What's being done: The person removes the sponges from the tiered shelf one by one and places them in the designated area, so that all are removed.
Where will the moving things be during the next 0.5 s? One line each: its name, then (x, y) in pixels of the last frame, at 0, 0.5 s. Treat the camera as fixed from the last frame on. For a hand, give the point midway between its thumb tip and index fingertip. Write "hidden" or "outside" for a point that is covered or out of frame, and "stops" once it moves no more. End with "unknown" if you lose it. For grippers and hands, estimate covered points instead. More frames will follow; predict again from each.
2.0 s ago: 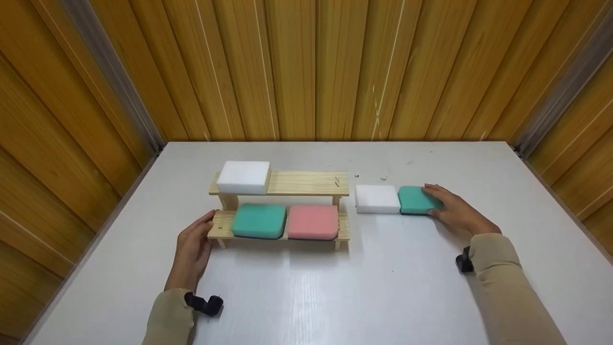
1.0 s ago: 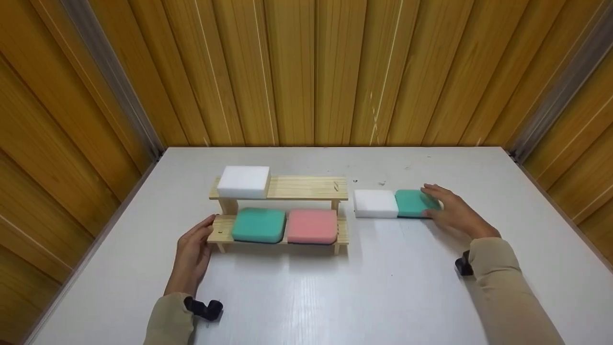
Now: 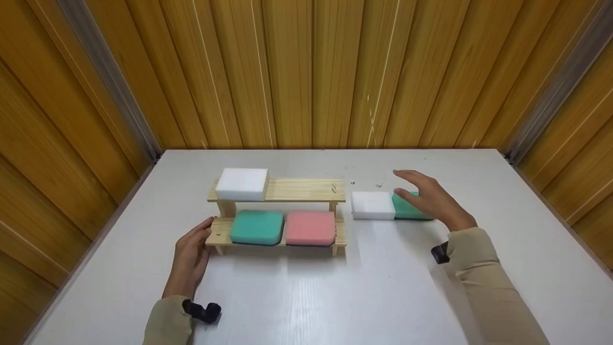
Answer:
right hand: (400, 185) (374, 177)

